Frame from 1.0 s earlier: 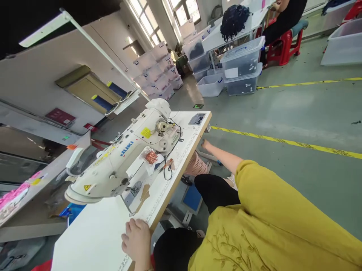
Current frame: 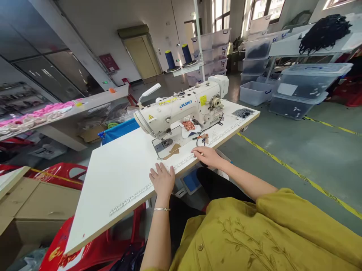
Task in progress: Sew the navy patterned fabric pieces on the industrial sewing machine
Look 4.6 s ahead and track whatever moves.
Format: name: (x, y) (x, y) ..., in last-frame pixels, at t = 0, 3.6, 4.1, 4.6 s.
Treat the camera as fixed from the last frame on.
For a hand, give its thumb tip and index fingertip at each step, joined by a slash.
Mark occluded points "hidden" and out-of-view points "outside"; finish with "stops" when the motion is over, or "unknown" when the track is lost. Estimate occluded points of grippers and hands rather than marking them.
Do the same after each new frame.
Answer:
left hand: (171, 168)/(160, 164) outside outside outside
right hand: (195, 154)/(191, 155) outside outside outside

